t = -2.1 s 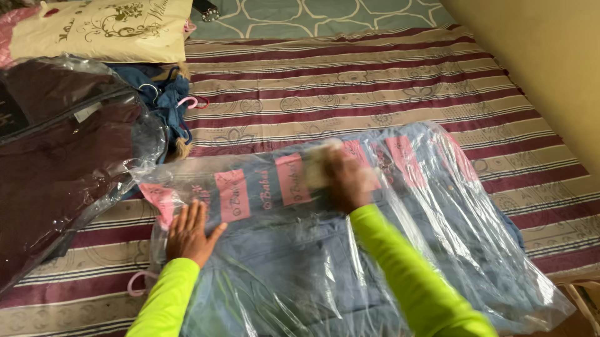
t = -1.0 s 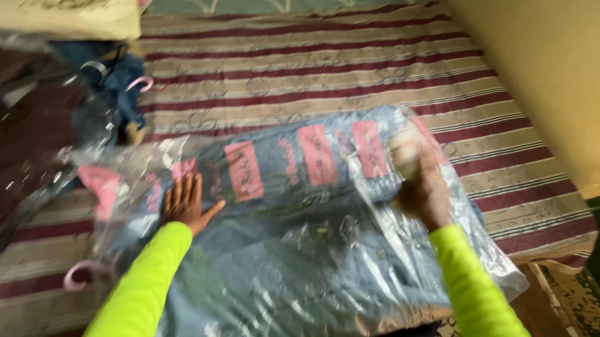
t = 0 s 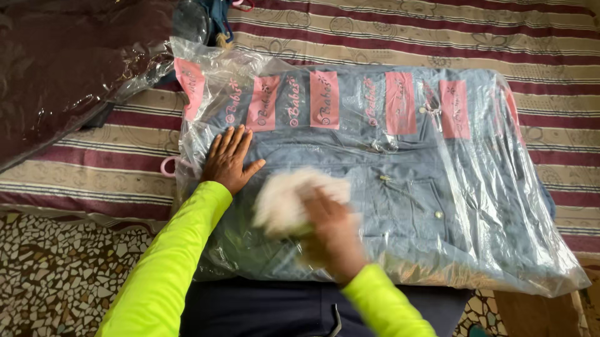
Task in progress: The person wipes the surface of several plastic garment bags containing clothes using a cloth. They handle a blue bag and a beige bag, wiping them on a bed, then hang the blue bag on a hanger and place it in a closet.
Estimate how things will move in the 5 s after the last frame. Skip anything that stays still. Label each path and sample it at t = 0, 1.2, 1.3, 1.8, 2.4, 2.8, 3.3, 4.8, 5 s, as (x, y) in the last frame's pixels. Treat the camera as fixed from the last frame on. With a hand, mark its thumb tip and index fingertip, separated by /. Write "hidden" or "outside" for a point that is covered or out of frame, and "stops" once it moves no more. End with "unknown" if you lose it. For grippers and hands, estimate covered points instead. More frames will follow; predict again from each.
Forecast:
white patterned wiping cloth: (298, 204) (309, 158) (259, 183) (278, 236) (508, 230) (385, 175) (350, 125) (322, 116) (389, 107)
left hand: (262, 162)/(247, 130) (236, 172)/(232, 143) (236, 172)/(233, 143) (254, 166)/(248, 138) (293, 177)/(290, 149) (306, 149)/(291, 114) (294, 151)/(274, 113) stops
right hand: (315, 226)/(310, 200) (316, 180)/(318, 147) (273, 200)/(266, 172) (277, 261)/(275, 220) (498, 237)/(527, 214) (389, 194)/(403, 163) (355, 140)/(352, 114) (324, 136)/(320, 98) (370, 132)/(387, 89)

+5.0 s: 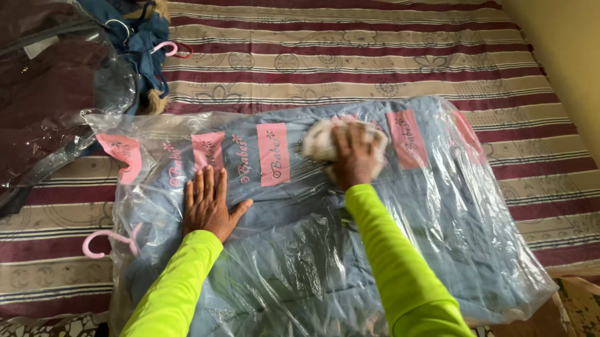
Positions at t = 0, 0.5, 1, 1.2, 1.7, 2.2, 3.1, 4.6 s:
white patterned wiping cloth: (342, 143) (310, 152) (362, 134) (316, 162) (275, 192) (245, 216) (447, 225) (203, 158)
left hand: (250, 203)/(220, 168) (272, 191)/(245, 151) (274, 194)/(246, 156) (272, 196)/(246, 156) (253, 186)/(242, 150) (211, 213)/(203, 184) (222, 216)/(205, 185) (165, 214)/(138, 193)
right hand: (328, 170)/(337, 126) (310, 175)/(312, 139) (367, 146)/(378, 120) (320, 184)/(321, 148) (280, 207)/(283, 165) (257, 224)/(252, 190) (452, 239)/(467, 208) (214, 175)/(193, 160)

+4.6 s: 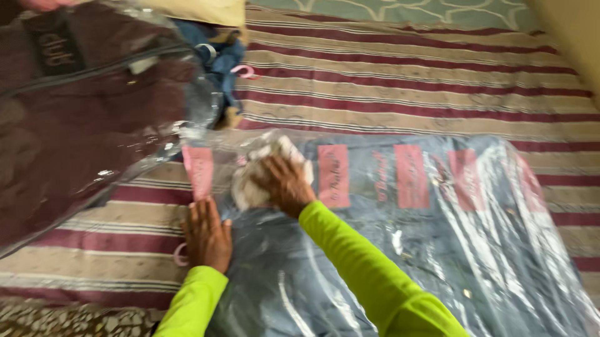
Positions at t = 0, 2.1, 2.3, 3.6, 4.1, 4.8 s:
blue jacket on pink hanger in clear plastic garment bag: (380, 248) (380, 248) (380, 248) (374, 248) (377, 255) (547, 161)
white patterned wiping cloth: (267, 173) (378, 292) outside (390, 299) (391, 299) hidden
left hand: (228, 222)/(207, 200) (280, 265)/(272, 229) (274, 261)/(267, 224) (157, 224)/(164, 227) (199, 209)/(179, 222) unknown
right hand: (275, 190)/(258, 175) (414, 326)/(397, 290) outside (393, 324)/(394, 282) (396, 326)/(405, 284) (478, 250)/(511, 245)

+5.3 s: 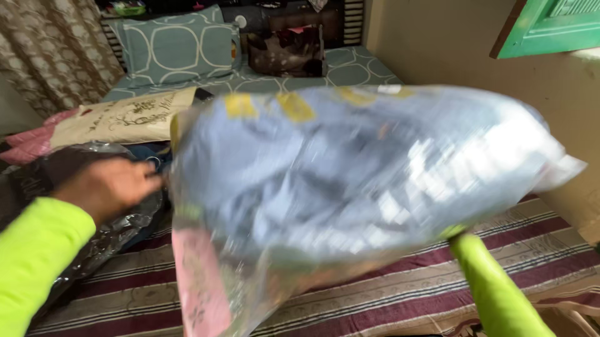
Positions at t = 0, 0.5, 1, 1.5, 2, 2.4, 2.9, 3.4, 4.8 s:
blue jacket on pink hanger in clear plastic garment bag: (356, 173) (301, 237) (301, 237) (301, 237) (301, 237) (294, 244) (316, 247) (333, 263) (333, 263)
white patterned wiping cloth: hidden (367, 275) (274, 290) (270, 291) (399, 251) (438, 254) (475, 271) (437, 270) (360, 199)
left hand: (135, 185)/(159, 177) (129, 296)/(134, 285) (241, 297)/(217, 263) (243, 327)/(223, 273) outside/(222, 280) (202, 305)/(169, 294) (200, 304)/(193, 316) (215, 298)/(177, 276) (258, 257)/(237, 232)
right hand: (431, 229)/(450, 208) (374, 268)/(370, 226) (279, 308)/(265, 270) (282, 294)/(261, 266) (395, 262)/(393, 230) (434, 244)/(464, 224) (466, 223)/(507, 202) (393, 249)/(428, 198) (374, 205)/(365, 187)

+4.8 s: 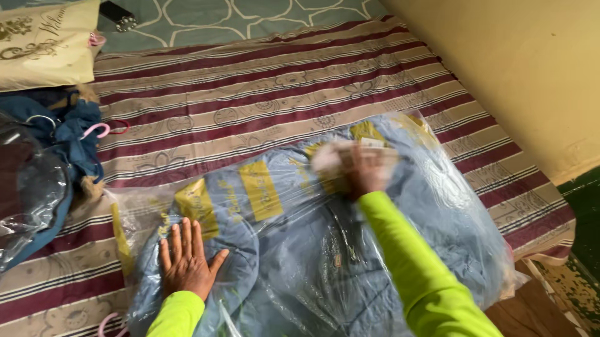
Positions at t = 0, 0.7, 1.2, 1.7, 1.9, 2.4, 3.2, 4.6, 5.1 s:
white patterned wiping cloth: (345, 162) (399, 142) (427, 150) (473, 116) (357, 119) (364, 148) (264, 290) (347, 270) (380, 267)
left hand: (227, 251)/(194, 222) (221, 254)/(192, 225) (214, 256)/(184, 233) (216, 253)/(186, 229) (214, 255)/(186, 228) (233, 243)/(199, 216) (218, 280)/(197, 249) (278, 277)/(262, 234) (277, 280)/(262, 238)
right hand: (361, 169)/(351, 147) (404, 145)/(409, 144) (429, 154)/(435, 143) (434, 143)/(445, 126) (373, 144)/(376, 132) (358, 166)/(362, 137) (273, 318)/(266, 270) (369, 299)/(368, 260) (418, 278)/(430, 246)

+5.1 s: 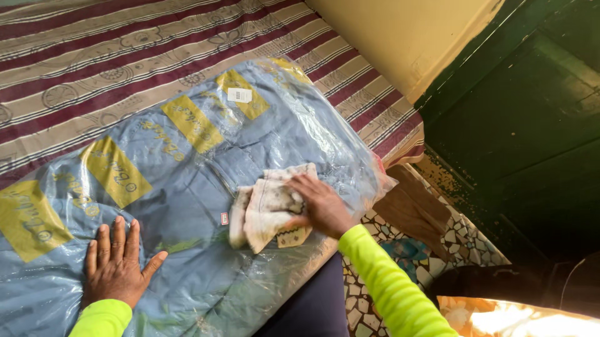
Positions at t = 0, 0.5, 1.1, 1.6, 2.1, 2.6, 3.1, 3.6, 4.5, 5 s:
white patterned wiping cloth: (272, 210) (279, 210) (279, 210) (279, 210) (269, 207) (128, 251) (77, 212) (246, 118) (252, 86) (333, 105)
left hand: (164, 258)/(133, 222) (165, 258)/(132, 223) (169, 256)/(138, 222) (169, 255)/(138, 221) (132, 263)/(86, 229) (116, 277)/(78, 241) (131, 265)/(80, 242) (125, 265)/(68, 235) (136, 222)/(91, 192) (137, 220)/(92, 191)
right hand: (302, 207)/(304, 176) (392, 179)/(393, 175) (385, 153)/(390, 151) (368, 149)/(376, 138) (286, 217)/(269, 191) (133, 278)/(95, 245) (102, 229)/(64, 196) (236, 128)/(241, 98) (263, 97)/(263, 73) (331, 110)/(340, 91)

